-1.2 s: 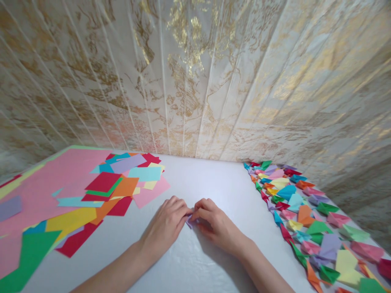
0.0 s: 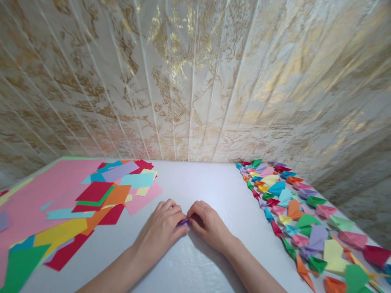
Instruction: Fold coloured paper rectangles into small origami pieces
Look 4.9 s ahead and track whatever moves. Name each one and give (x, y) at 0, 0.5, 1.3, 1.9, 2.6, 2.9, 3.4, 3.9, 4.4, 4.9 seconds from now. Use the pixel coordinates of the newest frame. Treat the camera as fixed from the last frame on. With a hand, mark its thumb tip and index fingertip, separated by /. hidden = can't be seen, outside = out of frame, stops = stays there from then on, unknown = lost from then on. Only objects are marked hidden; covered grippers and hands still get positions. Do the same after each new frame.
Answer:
small lavender origami paper: (184, 221) (189, 219) (186, 220) (186, 218) (181, 216) (183, 219) (185, 204) (181, 211) stops
left hand: (187, 227)/(185, 227) (185, 216)/(186, 221) (183, 213)/(186, 217) (183, 214)/(186, 217) (181, 215)/(186, 215) (183, 212)/(185, 215) (181, 199)/(182, 195) (190, 214)/(193, 208) (189, 207)/(190, 210) (187, 203)/(185, 209)
right hand: (193, 221)/(188, 223) (194, 214)/(190, 216) (190, 218)/(188, 214) (192, 214)/(189, 216) (189, 214)/(187, 214) (188, 215)/(187, 215) (189, 202)/(192, 207) (187, 210)/(181, 211) (187, 208)/(182, 207) (186, 203)/(187, 208)

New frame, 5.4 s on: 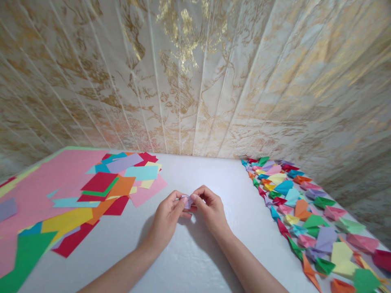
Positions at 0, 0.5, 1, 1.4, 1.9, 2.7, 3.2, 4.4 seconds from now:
small lavender origami paper: (187, 202) (186, 201) (187, 203) (188, 202) (187, 204) (188, 200) (189, 199) (191, 210)
left hand: (190, 197)/(189, 202) (188, 199)/(189, 202) (192, 199)/(191, 203) (193, 198)/(191, 203) (192, 198)/(190, 203) (191, 201)/(189, 207) (181, 207)/(187, 213) (188, 215)/(194, 211)
right hand: (193, 195)/(192, 201) (191, 198)/(189, 202) (190, 197)/(190, 199) (193, 193)/(196, 202) (195, 191)/(193, 201) (193, 193)/(195, 199) (197, 192)/(196, 189) (195, 212)/(191, 212)

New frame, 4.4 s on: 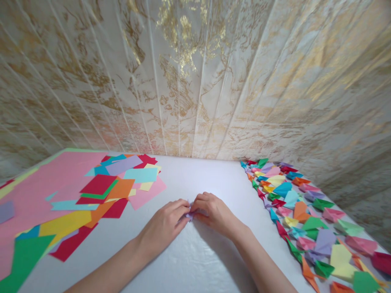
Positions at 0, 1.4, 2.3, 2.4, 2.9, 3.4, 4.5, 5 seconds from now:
small lavender origami paper: (190, 212) (192, 213) (189, 213) (189, 213) (190, 213) (193, 195) (192, 200) (192, 199)
left hand: (186, 218)/(193, 214) (190, 209)/(191, 214) (188, 202)/(190, 210) (190, 202)/(191, 210) (189, 206)/(190, 210) (195, 199)/(195, 197) (198, 201)/(199, 209) (194, 199)/(197, 205)
right hand: (194, 215)/(190, 214) (200, 207)/(195, 208) (192, 209)/(192, 209) (192, 209)/(192, 209) (191, 210)/(192, 208) (197, 197)/(199, 201) (195, 201)/(191, 194) (194, 197)/(191, 196)

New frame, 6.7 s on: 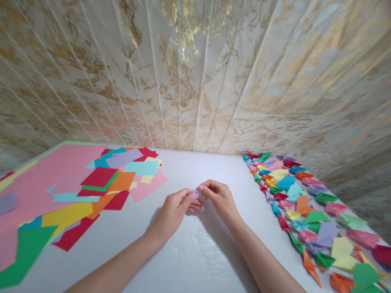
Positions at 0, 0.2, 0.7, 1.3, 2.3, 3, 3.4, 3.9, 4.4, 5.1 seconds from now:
small lavender origami paper: (195, 194) (196, 195) (196, 197) (193, 195) (197, 198) (193, 200) (192, 200) (194, 191) (195, 196) (193, 203)
left hand: (198, 192)/(200, 200) (198, 192)/(200, 201) (198, 195)/(199, 205) (194, 192)/(196, 203) (191, 215)/(197, 198) (191, 223)/(191, 199) (183, 223)/(185, 200) (191, 202)/(195, 188) (192, 203)/(191, 198) (191, 202)/(194, 195)
right hand: (198, 186)/(200, 193) (199, 184)/(202, 196) (199, 185)/(202, 197) (197, 191)/(197, 193) (198, 194)/(199, 196) (207, 211)/(197, 195) (211, 210)/(200, 196) (203, 196)/(195, 187) stops

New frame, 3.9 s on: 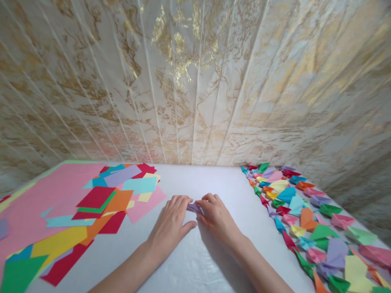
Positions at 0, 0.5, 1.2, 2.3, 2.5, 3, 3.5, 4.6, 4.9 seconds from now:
small lavender origami paper: (194, 208) (194, 214) (192, 222) (192, 218) (190, 218) (192, 218) (191, 220) (193, 210) (195, 213)
left hand: (190, 221)/(194, 205) (191, 222)/(191, 217) (191, 221)/(193, 214) (189, 220)/(191, 218) (189, 219)/(190, 216) (189, 218)/(188, 221) (191, 218)/(189, 223) (193, 213)/(191, 218) (195, 214)/(192, 222)
right hand: (203, 214)/(195, 204) (204, 215)/(196, 216) (203, 213)/(193, 209) (200, 219)/(196, 220) (201, 218)/(196, 218) (197, 219)/(194, 221) (196, 217)/(196, 221) (194, 211)/(193, 213) (193, 212)/(196, 213)

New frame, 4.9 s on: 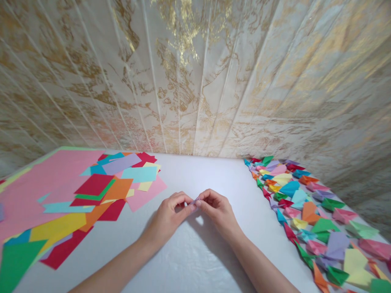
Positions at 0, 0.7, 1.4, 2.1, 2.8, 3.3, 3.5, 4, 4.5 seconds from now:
left hand: (196, 204)/(193, 212) (194, 203)/(192, 207) (193, 201)/(193, 207) (193, 201)/(194, 204) (193, 201)/(194, 203) (193, 200)/(192, 205) (192, 199)/(192, 205) (196, 202)/(195, 209) (198, 204)/(196, 211)

